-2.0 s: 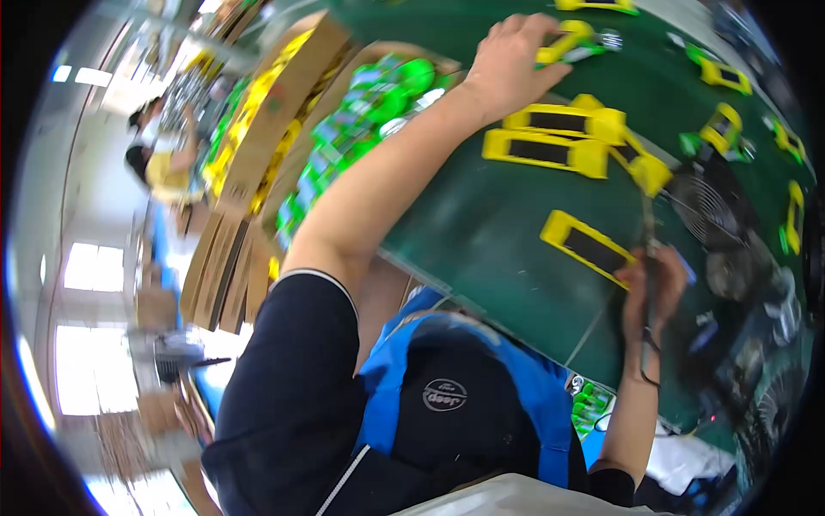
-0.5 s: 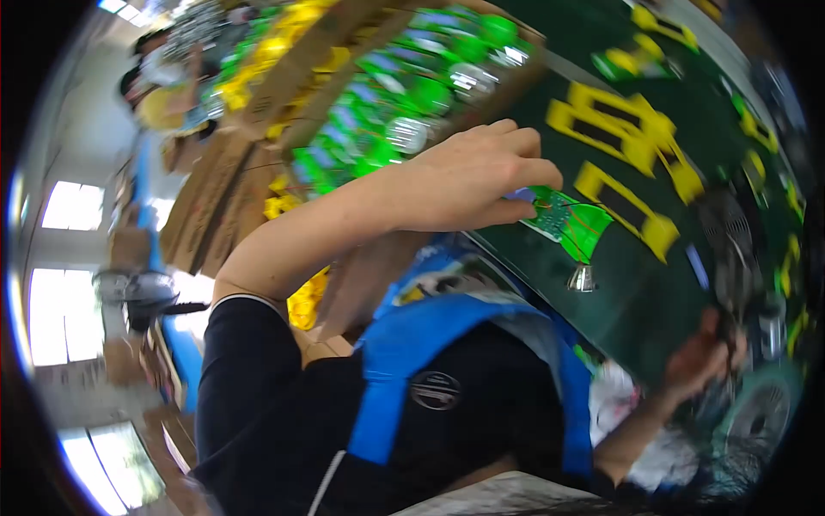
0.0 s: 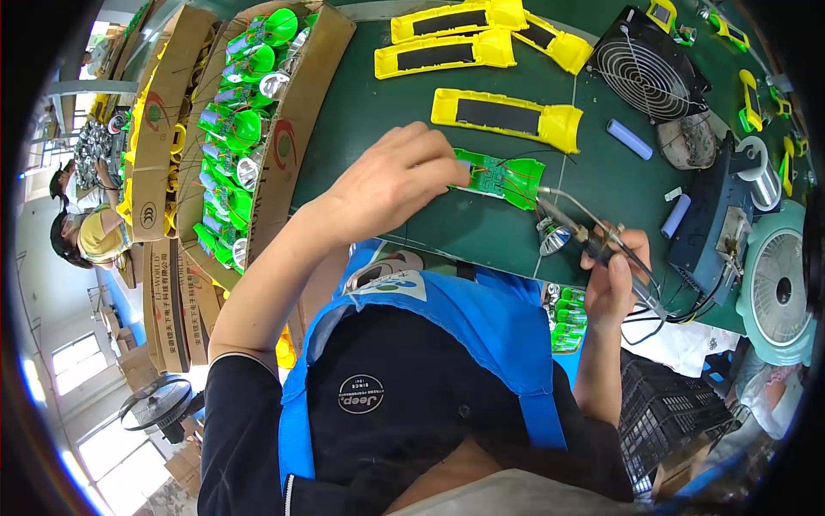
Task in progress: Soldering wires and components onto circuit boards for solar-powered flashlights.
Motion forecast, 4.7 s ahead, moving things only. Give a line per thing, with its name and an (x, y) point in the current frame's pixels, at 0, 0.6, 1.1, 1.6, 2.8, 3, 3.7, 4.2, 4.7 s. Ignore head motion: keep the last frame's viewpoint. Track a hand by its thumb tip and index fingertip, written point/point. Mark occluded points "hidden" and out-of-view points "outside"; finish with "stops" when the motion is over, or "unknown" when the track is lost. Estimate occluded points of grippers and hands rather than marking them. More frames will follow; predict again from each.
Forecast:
soldering iron: (603, 248) (601, 235) (581, 211) (601, 243) (602, 241) (599, 239) (606, 241) (644, 185) (614, 171)
green flashlight housing with circuit board: (480, 174) (487, 181) (497, 182) (505, 184) (507, 183) (506, 184) (508, 185) (508, 186) (456, 184)
left hand: (437, 187)/(458, 174) (458, 188)/(465, 181) (492, 182)/(496, 174) (485, 193)/(486, 185) (484, 196)/(491, 186) (483, 195)/(490, 186) (484, 197)/(493, 186) (483, 197)/(492, 184) (448, 197)/(465, 170)
right hand: (618, 257)/(612, 240) (618, 242)/(613, 224) (585, 225)/(592, 200) (612, 241)/(611, 232) (610, 242)/(612, 229) (609, 241)/(609, 230) (618, 242)/(618, 231) (646, 205)/(662, 180) (612, 186)/(633, 162)

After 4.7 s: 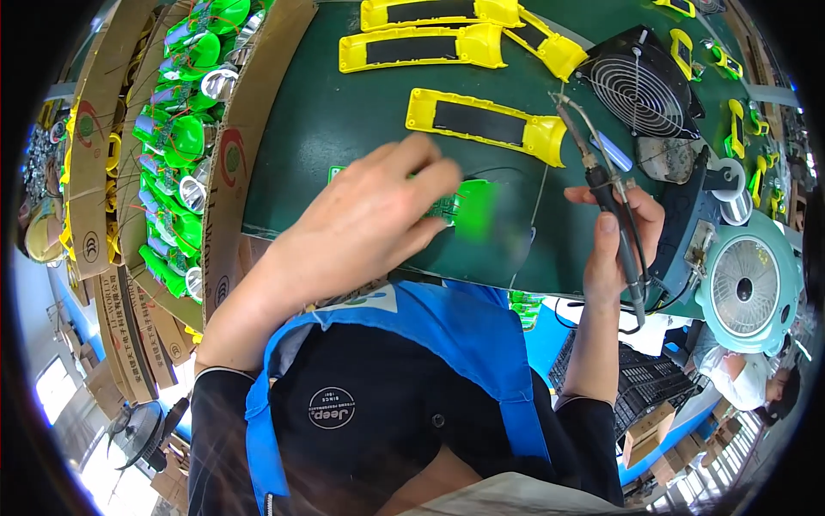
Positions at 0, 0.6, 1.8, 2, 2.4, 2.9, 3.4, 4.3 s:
soldering iron: (603, 193) (558, 133) (560, 200) (559, 199) (569, 205) (579, 202) (585, 208) (616, 188)
yellow cover with solar panel: (486, 124) (479, 114) (489, 174) (489, 175) (491, 178) (493, 175) (495, 175) (512, 178)
left hand: (426, 215)/(447, 187) (513, 176)/(520, 164) (446, 159)/(454, 154) (445, 160)/(454, 153) (444, 159)/(453, 158) (444, 156)/(452, 157) (447, 156)/(452, 157) (465, 212)/(473, 205)
right hand: (602, 210)/(622, 185) (539, 133)/(557, 110) (571, 192)/(567, 188) (567, 193)/(565, 187) (579, 200)/(578, 193) (593, 208)/(591, 194) (602, 221)/(597, 202) (622, 200)/(621, 179)

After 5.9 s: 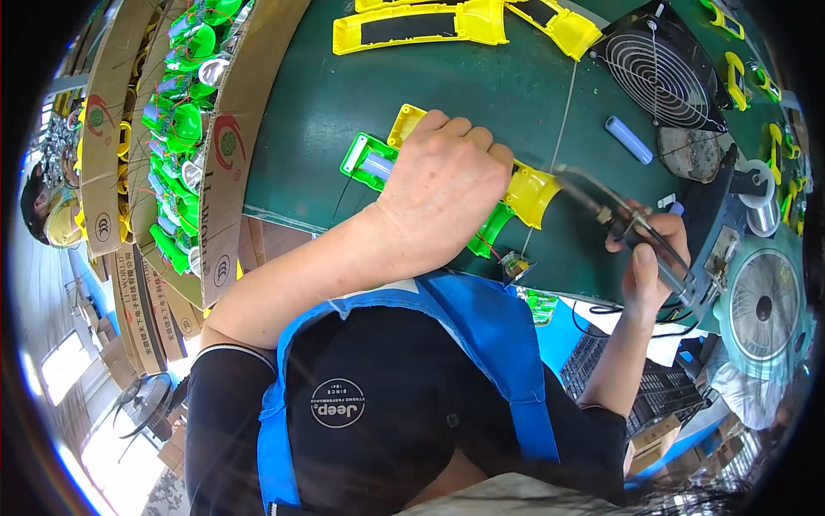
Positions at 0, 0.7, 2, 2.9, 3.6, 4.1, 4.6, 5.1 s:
soldering iron: (628, 230) (574, 210) (566, 230) (578, 239) (599, 213) (602, 210) (619, 207) (628, 210)
green flashlight housing with circuit board: (432, 191) (432, 190) (449, 211) (447, 210) (426, 200) (426, 200) (426, 200) (431, 207)
yellow cover with solar panel: (477, 160) (478, 161) (475, 160) (475, 160) (475, 160) (475, 160) (475, 160) (438, 170)
left hand: (480, 177)/(477, 173) (482, 178)/(481, 172) (425, 206)/(428, 205) (428, 206)/(428, 206) (417, 109)/(417, 87) (399, 69)/(399, 53) (468, 124)/(486, 91) (371, 207)/(385, 166)
right hand: (641, 248)/(642, 223) (557, 234)/(585, 204) (580, 225)/(574, 208) (590, 241)/(585, 222) (622, 228)/(611, 204) (627, 229)/(618, 202) (643, 224)/(629, 201) (651, 227)/(634, 202)

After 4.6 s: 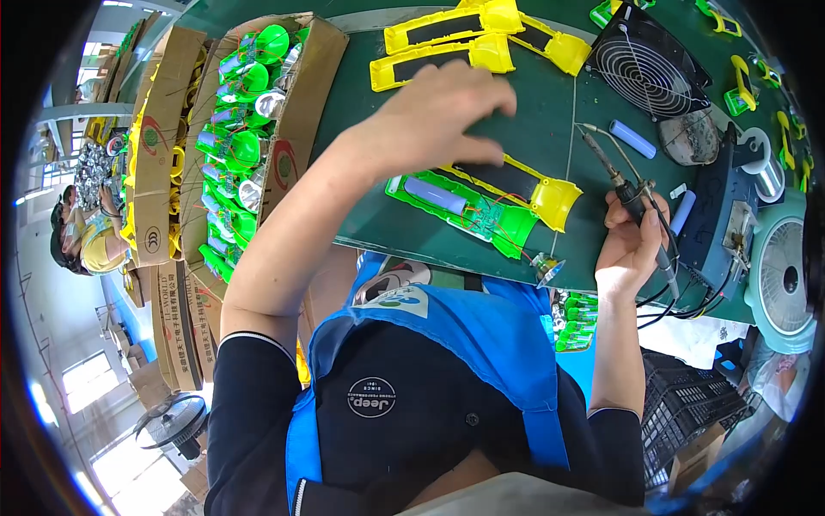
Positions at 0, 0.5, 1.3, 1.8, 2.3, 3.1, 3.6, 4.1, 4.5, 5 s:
soldering iron: (632, 201) (642, 203) (629, 205) (544, 167) (557, 126) (617, 244) (590, 229) (581, 228) (597, 226) (608, 193)
green flashlight housing with circuit board: (462, 209) (466, 215) outside outside outside outside hidden hidden hidden hidden
yellow cover with solar panel: (503, 178) (469, 183) outside hidden hidden hidden hidden hidden hidden hidden
yellow cover with solar panel: (438, 63) (438, 63) (442, 65) (477, 134) (492, 116) (499, 105) stops
green flashlight housing with circuit board: hidden hidden hidden hidden (261, 132) (485, 171) (491, 176) (496, 177) stops
left hand: (490, 143)/(501, 113) (413, 223)/(424, 183) (443, 122)/(444, 73) (261, 176)/(252, 159) (225, 157)/(223, 124) (468, 162)/(487, 137) (476, 179)/(481, 172) stops
right hand: (655, 211)/(640, 194) (664, 214)/(646, 195) (646, 207)/(635, 196) (546, 177)/(554, 145) (554, 129)/(559, 108) (636, 259)/(632, 238) (596, 228)/(597, 221) (584, 230)/(591, 222) (603, 231)/(606, 219) (614, 210)/(624, 191)

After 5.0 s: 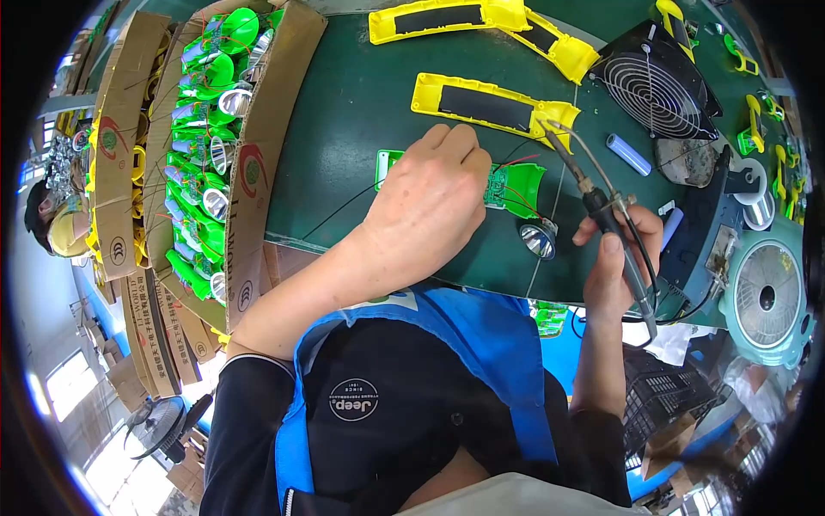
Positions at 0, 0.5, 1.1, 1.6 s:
soldering iron: (603, 215) (569, 128) (570, 174) (569, 173)
yellow cover with solar panel: (494, 108) (491, 109) (485, 144) (482, 148)
green flashlight housing with circuit board: (485, 184) (408, 202) stops
left hand: (465, 187)/(469, 181) (490, 155)/(487, 144) (443, 123)/(442, 120) (436, 134)/(434, 133)
right hand: (609, 235)/(618, 212) (545, 129)/(564, 103) (574, 165)/(571, 162) (572, 165)/(569, 160)

